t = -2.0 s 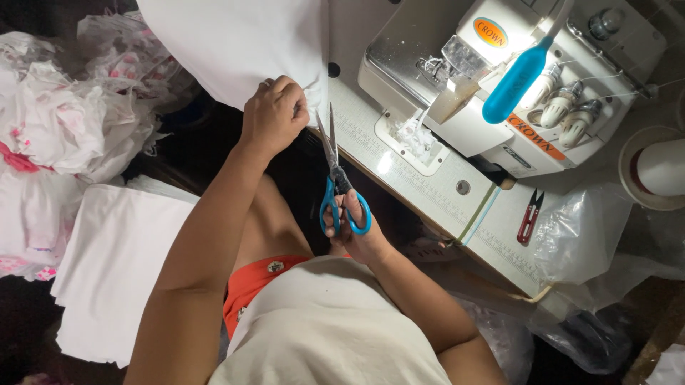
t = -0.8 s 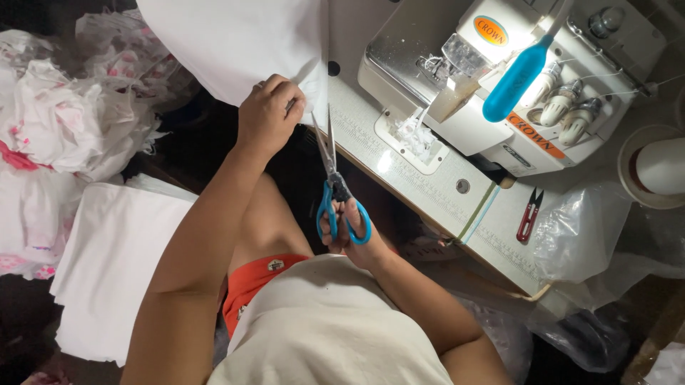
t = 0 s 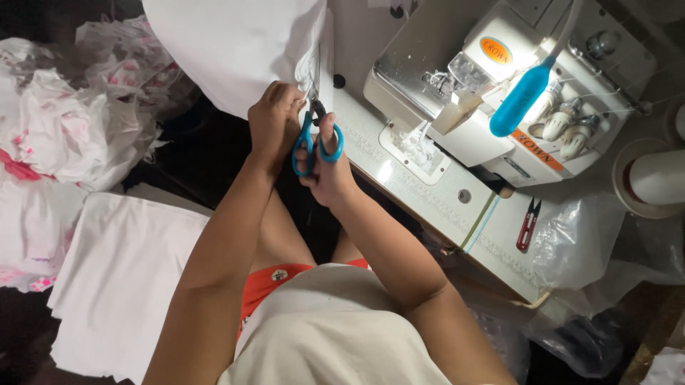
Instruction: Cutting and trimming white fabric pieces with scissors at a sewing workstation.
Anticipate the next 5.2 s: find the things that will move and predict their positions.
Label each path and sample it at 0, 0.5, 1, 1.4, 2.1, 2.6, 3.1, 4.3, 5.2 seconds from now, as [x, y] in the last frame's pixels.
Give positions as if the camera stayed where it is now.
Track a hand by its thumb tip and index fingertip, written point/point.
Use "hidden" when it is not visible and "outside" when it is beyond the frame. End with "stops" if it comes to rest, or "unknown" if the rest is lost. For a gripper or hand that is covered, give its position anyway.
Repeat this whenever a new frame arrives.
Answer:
blue-handled scissors: [316, 110] [324, 97] [327, 82] [345, 22] [371, 144] [350, 188] [347, 195] [357, 183] [345, 175]
stack of white fabric pieces: [244, 51] [244, 47] [242, 42] [241, 42] [240, 35] [248, 44] [247, 47] [249, 52] [252, 54]
left hand: [306, 100]/[299, 102] [307, 103]/[299, 103] [299, 103]/[293, 106] [297, 107]/[290, 110] [279, 71]/[289, 75] [306, 113]/[301, 116] [283, 83]/[283, 89] [293, 108]/[298, 117] [280, 101]/[283, 103]
right hand: [333, 115]/[306, 147] [336, 98]/[304, 129] [347, 86]/[306, 118] [345, 6]/[327, 49] [366, 164]/[368, 177] [351, 204]/[350, 220] [348, 213]/[351, 227] [365, 199]/[358, 226] [354, 187]/[349, 212]

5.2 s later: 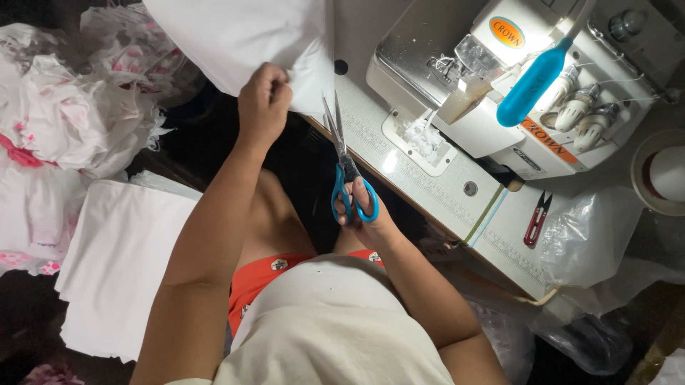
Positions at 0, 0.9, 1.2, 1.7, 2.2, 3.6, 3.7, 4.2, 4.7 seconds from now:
blue-handled scissors: [347, 166] [353, 175] [358, 176] [349, 173] [353, 174] [359, 173] [362, 174] [347, 169] [350, 171]
left hand: [281, 88]/[284, 90] [302, 100]/[304, 104] [296, 100]/[297, 100] [267, 75]/[270, 75] [308, 104]/[312, 100] [307, 104]/[308, 104] [312, 107]/[309, 101] [305, 102]/[300, 105] [297, 89]/[300, 91]
right hand: [356, 178]/[350, 203] [364, 186]/[356, 216] [369, 190]/[360, 218] [359, 185]/[351, 213] [370, 186]/[350, 209] [372, 185]/[348, 204] [374, 189]/[352, 209] [355, 185]/[348, 211] [359, 184]/[352, 209]

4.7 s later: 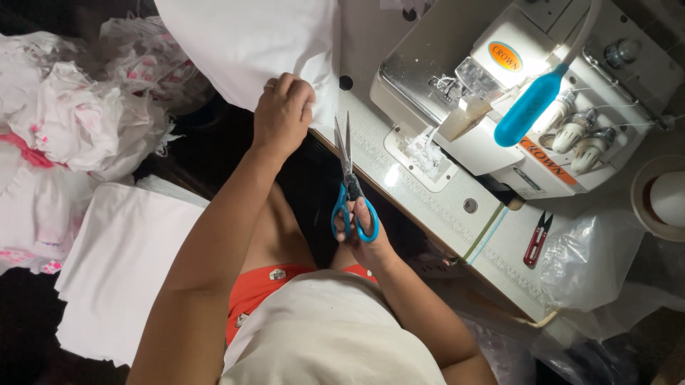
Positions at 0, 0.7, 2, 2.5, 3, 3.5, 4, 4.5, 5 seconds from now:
blue-handled scissors: [350, 183] [381, 105] [396, 64] [400, 64] [372, 94] [409, 114] [409, 118] [403, 115] [402, 117]
stack of white fabric pieces: [259, 47] [250, 36] [241, 22] [243, 17] [239, 10] [255, 6] [266, 14] [272, 21] [273, 25]
left hand: [302, 102]/[305, 103] [328, 118]/[328, 112] [295, 83]/[301, 66] [300, 85]/[305, 63] [302, 91]/[311, 61] [324, 114]/[322, 102] [325, 109]/[322, 107] [323, 105]/[324, 101] [322, 104]/[323, 107]
right hand: [358, 196]/[350, 220] [379, 125]/[387, 134] [408, 52]/[413, 54] [395, 93]/[399, 91] [365, 121]/[373, 124] [397, 141]/[401, 135] [395, 141]/[398, 137] [386, 143]/[391, 140] [387, 145]/[392, 142]

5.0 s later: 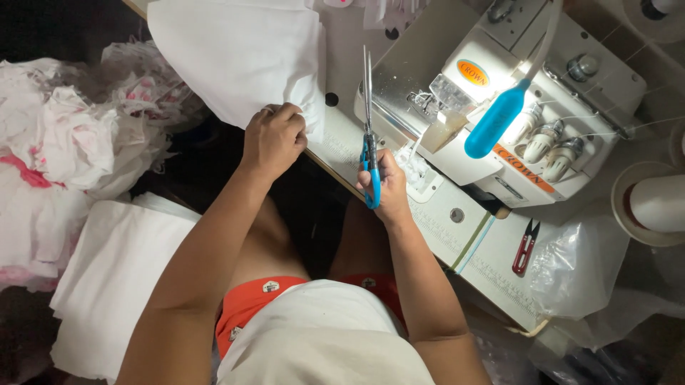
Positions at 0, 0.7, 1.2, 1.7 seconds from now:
blue-handled scissors: [369, 142] [369, 142] [367, 144] [338, 128]
stack of white fabric pieces: [244, 59] [244, 67] [245, 70] [246, 75]
right hand: [355, 170]/[362, 166] [353, 171]/[362, 167] [352, 171]/[361, 166] [327, 149]/[347, 151]

